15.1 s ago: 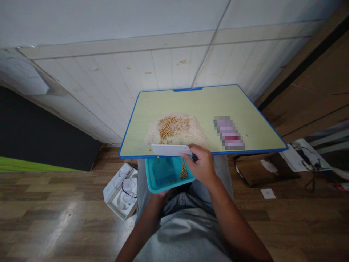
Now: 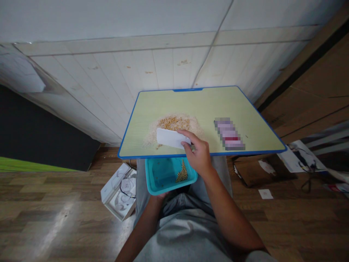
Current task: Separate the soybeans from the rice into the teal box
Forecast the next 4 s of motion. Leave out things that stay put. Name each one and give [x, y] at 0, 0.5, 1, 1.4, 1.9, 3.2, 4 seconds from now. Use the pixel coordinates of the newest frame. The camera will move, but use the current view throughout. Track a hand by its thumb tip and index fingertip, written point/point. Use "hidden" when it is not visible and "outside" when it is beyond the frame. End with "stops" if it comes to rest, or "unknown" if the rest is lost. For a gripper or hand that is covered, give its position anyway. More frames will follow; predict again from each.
white flat scraper card: [173, 139] [171, 142] [166, 146] [160, 148] [162, 143] [142, 137] [159, 143]
teal plastic box: hidden hidden [169, 173] [165, 173] [162, 172] [159, 171] [155, 169]
right hand: [183, 142]/[175, 133] [180, 144]/[171, 135] [176, 146]/[166, 138] [170, 148]/[159, 140] [172, 145]/[161, 137] [155, 140]/[139, 132] [171, 146]/[161, 137]

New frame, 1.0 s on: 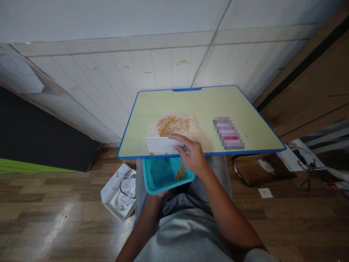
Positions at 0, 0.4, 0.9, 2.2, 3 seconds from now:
white flat scraper card: [165, 146] [159, 148] [160, 143] [141, 138] [158, 143]
teal plastic box: [168, 173] [164, 173] [162, 172] [159, 171] [155, 169]
left hand: [153, 162]/[158, 154] [151, 164]/[158, 155] [149, 163]/[157, 155] [142, 166]/[152, 158] [139, 164]/[154, 156]
right hand: [175, 146]/[164, 138] [169, 148]/[158, 140] [171, 145]/[160, 137] [154, 141]/[138, 132] [170, 146]/[160, 137]

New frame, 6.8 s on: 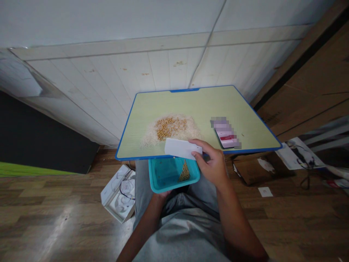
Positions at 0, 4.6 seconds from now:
white flat scraper card: [183, 149] [192, 134]
right hand: [194, 151]/[187, 142] [199, 141]/[204, 129]

